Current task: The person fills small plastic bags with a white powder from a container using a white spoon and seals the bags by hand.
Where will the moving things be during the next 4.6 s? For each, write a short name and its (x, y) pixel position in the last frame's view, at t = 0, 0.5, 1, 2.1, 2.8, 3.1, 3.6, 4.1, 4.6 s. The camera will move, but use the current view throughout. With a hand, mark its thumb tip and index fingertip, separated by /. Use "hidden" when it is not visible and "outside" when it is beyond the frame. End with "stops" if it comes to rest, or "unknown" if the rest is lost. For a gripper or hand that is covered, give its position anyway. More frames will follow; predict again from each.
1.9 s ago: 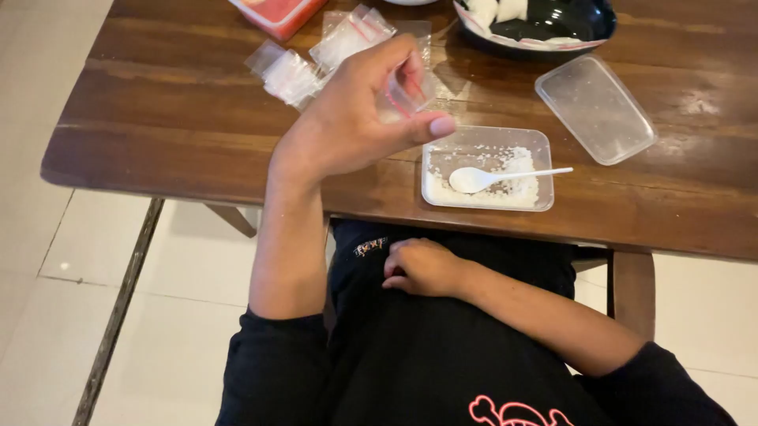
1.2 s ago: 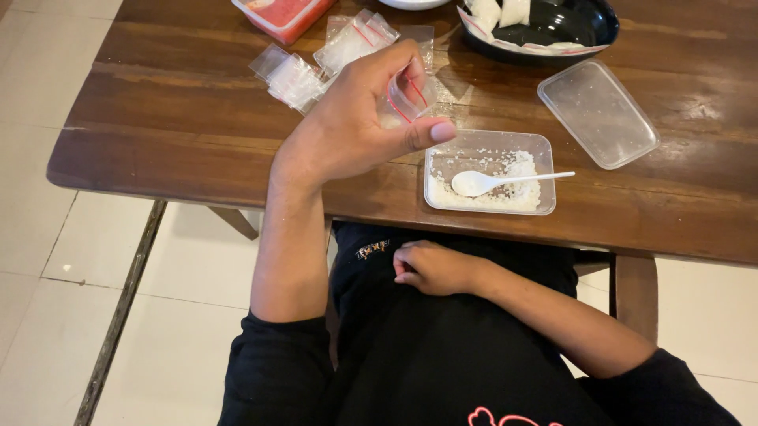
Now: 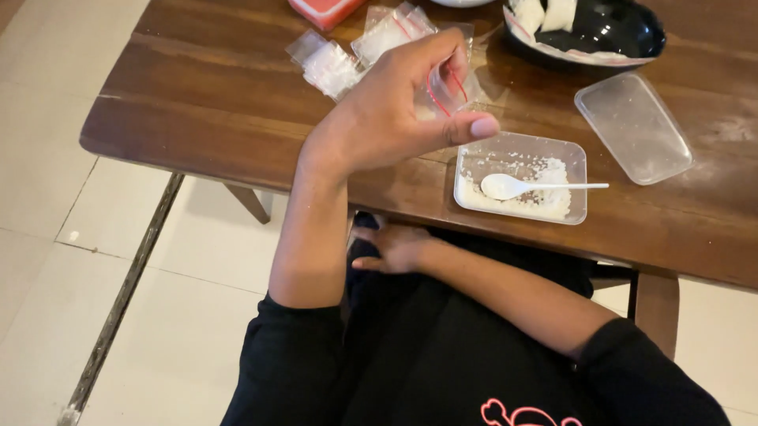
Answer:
white plastic spoon: (531, 187) (531, 187) (531, 187) (536, 179) (581, 178) (554, 184) (554, 172) (557, 168) (566, 163)
small zip bag with white powder: (445, 97) (455, 98) (467, 98) (467, 147) (459, 159) (457, 159) (458, 163) (456, 162) (470, 176)
left hand: (499, 123)/(446, 94) (506, 125)/(456, 95) (511, 127)/(465, 100) (497, 149)/(462, 142) (486, 161)/(459, 152) (486, 159)/(460, 152) (486, 177)/(458, 152) (481, 161)/(459, 151) (491, 184)/(464, 164)
right hand: (355, 264)/(350, 230) (371, 266)/(377, 229) (449, 296)/(428, 259) (583, 180)/(591, 171) (671, 135)/(644, 140) (631, 145)/(609, 157) (619, 142)/(602, 146) (628, 144)/(610, 146) (651, 169)/(631, 162)

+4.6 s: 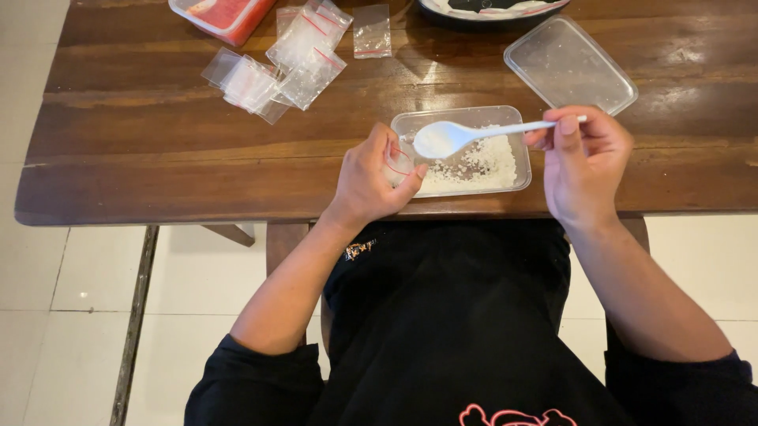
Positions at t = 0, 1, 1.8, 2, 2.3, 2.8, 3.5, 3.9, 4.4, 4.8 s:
white plastic spoon: (481, 134) (450, 169) (454, 179) (458, 176) (450, 176) (467, 160) (459, 178) (458, 180) (456, 178) (470, 165)
small zip bag with white powder: (399, 166) (401, 176) (404, 195) (404, 191) (398, 185) (395, 179) (411, 191) (406, 188) (402, 188) (395, 189)
left hand: (422, 169)/(390, 155) (428, 187)/(409, 143) (415, 180)/(429, 146) (419, 179)/(426, 150) (418, 175)/(419, 142) (416, 168)/(411, 138) (422, 180)/(435, 156) (417, 179)/(429, 154) (408, 184)/(421, 154) (405, 182)/(414, 153)
right hand: (564, 122)/(548, 117) (506, 176)/(487, 169) (519, 186)/(504, 183) (526, 188)/(512, 175) (509, 196)/(495, 183) (546, 171)/(529, 165) (533, 178)/(519, 172) (529, 189)/(518, 177) (530, 186)/(518, 176) (550, 160)/(531, 165)

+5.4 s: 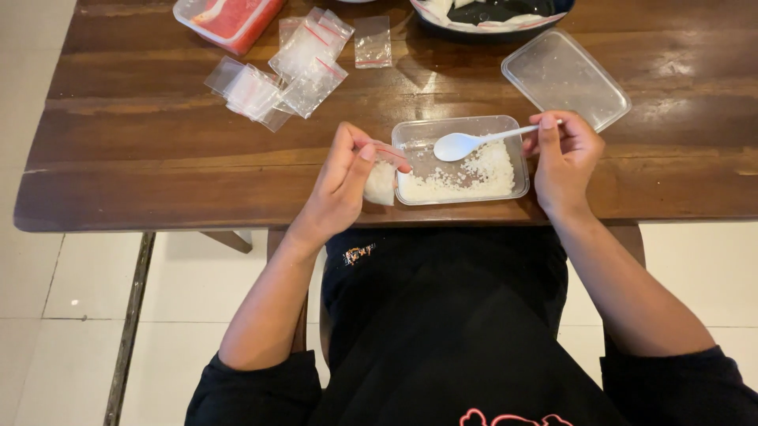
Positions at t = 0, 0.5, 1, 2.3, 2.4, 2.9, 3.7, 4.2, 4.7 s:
white plastic spoon: (486, 138) (477, 142) (476, 139) (476, 141) (476, 140) (476, 139) (475, 140) (474, 139) (471, 135)
small zip bag with white powder: (380, 176) (379, 161) (369, 149) (368, 161) (368, 162) (356, 154) stops
left hand: (367, 145)/(374, 153) (370, 145)/(364, 154) (358, 126)/(359, 129) (393, 149)/(389, 144) (390, 142)/(386, 138) (363, 127)/(352, 120) (369, 133)/(341, 92) (344, 124)/(356, 94) (339, 133)/(352, 95)
right hand: (550, 112)/(536, 119) (533, 116)/(527, 119) (523, 119)/(526, 115) stops

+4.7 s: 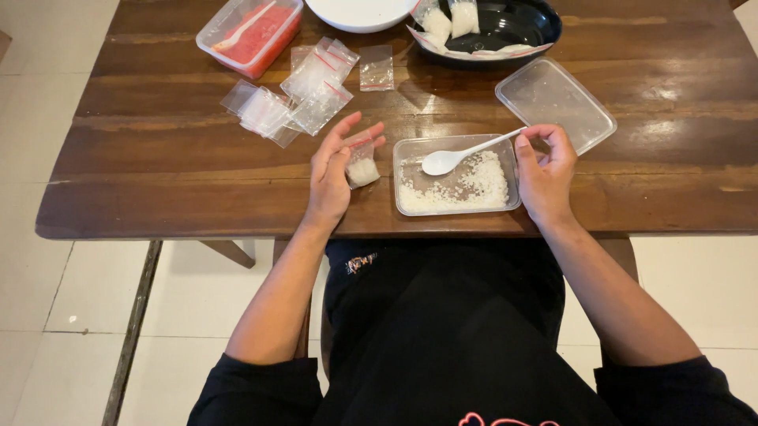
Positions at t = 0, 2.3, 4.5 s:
small zip bag with white powder: (361, 166) (474, 12) (474, 12)
small clear zip bag with red seal: (322, 105) (322, 105) (340, 101)
left hand: (346, 149)/(359, 115) (475, 226)/(483, 248) (366, 111)/(341, 92)
right hand: (519, 138)/(520, 135) (673, 58)/(693, 41) unknown

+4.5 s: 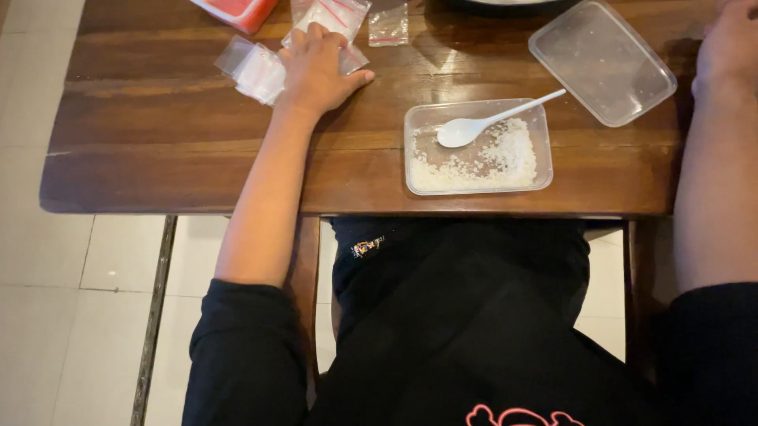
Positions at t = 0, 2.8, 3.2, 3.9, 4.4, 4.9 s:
white plastic spoon: (490, 121) (490, 121) (480, 134) (457, 136) (507, 130) (466, 156)
small clear zip bag with red seal: (343, 64) (352, 152) (357, 160) (375, 162) (362, 161) (380, 168)
left hand: (373, 75)/(345, 53) (381, 143)/(357, 131) (394, 159)/(363, 143) (407, 165)/(378, 149) (401, 166)/(379, 141) (418, 178)/(381, 159)

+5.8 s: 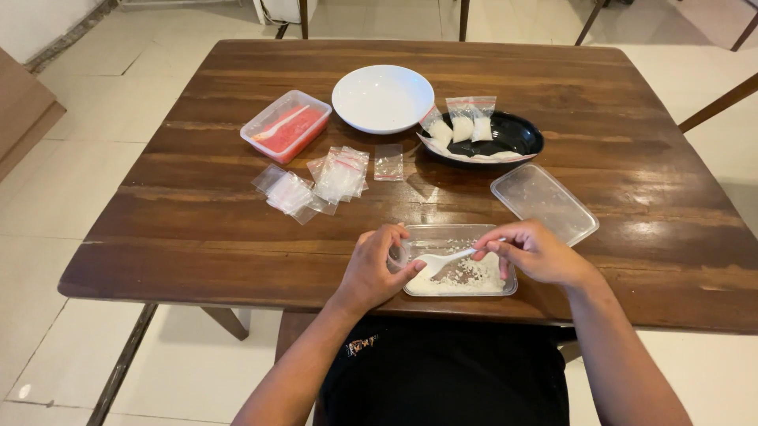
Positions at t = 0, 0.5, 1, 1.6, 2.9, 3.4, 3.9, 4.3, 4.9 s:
white plastic spoon: (452, 257) (453, 254) (454, 255) (457, 249) (466, 229) (443, 245) (416, 273) (425, 271) (443, 252)
left hand: (425, 265)/(398, 249) (426, 266)/(399, 250) (426, 266)/(400, 249) (418, 260)/(383, 243) (427, 269)/(403, 248) (430, 271)/(401, 251) (429, 278)/(408, 256) (428, 276)/(402, 253) (427, 267)/(401, 247)
right hand: (488, 245)/(473, 249) (477, 241)/(467, 239) (479, 240)/(469, 241) (485, 231)/(477, 233) (507, 209)/(499, 214) (477, 232)/(468, 233) (427, 275)/(418, 271) (435, 275)/(427, 269) (485, 246)/(471, 242)

